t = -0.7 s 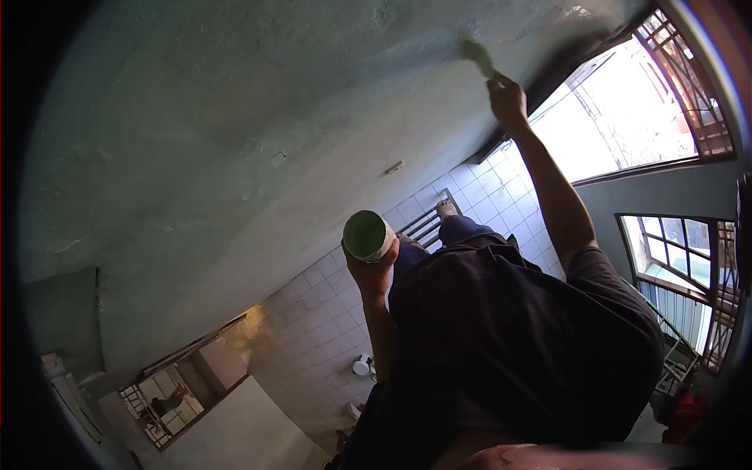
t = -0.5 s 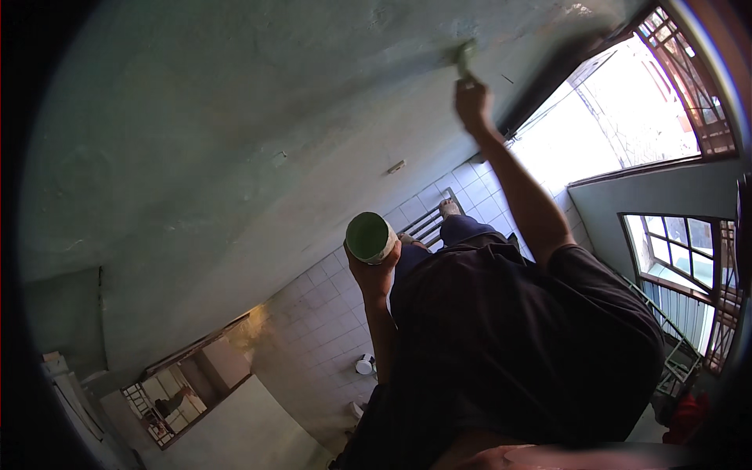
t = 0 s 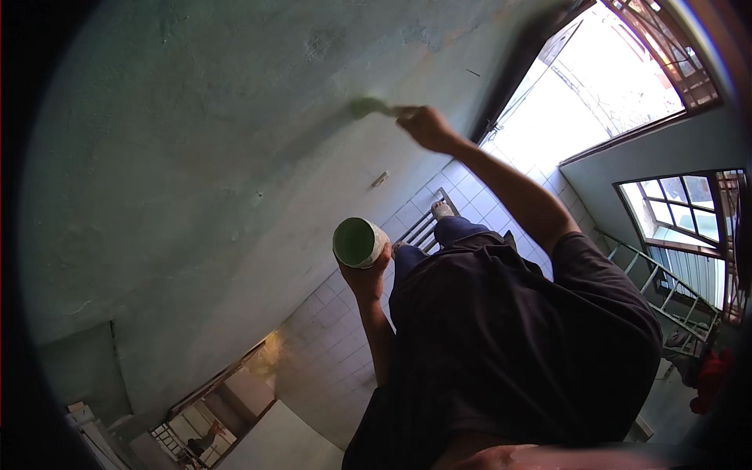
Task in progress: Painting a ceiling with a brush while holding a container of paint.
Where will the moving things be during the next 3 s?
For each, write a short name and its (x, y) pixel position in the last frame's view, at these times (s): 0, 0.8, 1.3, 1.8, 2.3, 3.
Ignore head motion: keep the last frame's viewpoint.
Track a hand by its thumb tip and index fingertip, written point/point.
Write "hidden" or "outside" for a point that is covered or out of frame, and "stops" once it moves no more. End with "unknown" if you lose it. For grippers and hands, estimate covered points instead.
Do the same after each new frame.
paintbrush with green paint: (381, 107) (341, 156) (426, 65) (464, 40) (470, 44) (385, 90)
white container of green paint: (360, 243) (352, 265) (360, 261) (373, 239) (378, 232) (380, 235)
left hand: (391, 245)/(355, 231) (381, 265)/(343, 256) (388, 259)/(355, 249) (400, 246)/(369, 227) (406, 240)/(376, 219) (411, 241)/(377, 220)
right hand: (401, 123)/(394, 113) (360, 172)/(354, 161) (429, 86)/(431, 83) (467, 53)/(463, 67) (471, 55)/(465, 70) (400, 88)/(397, 115)

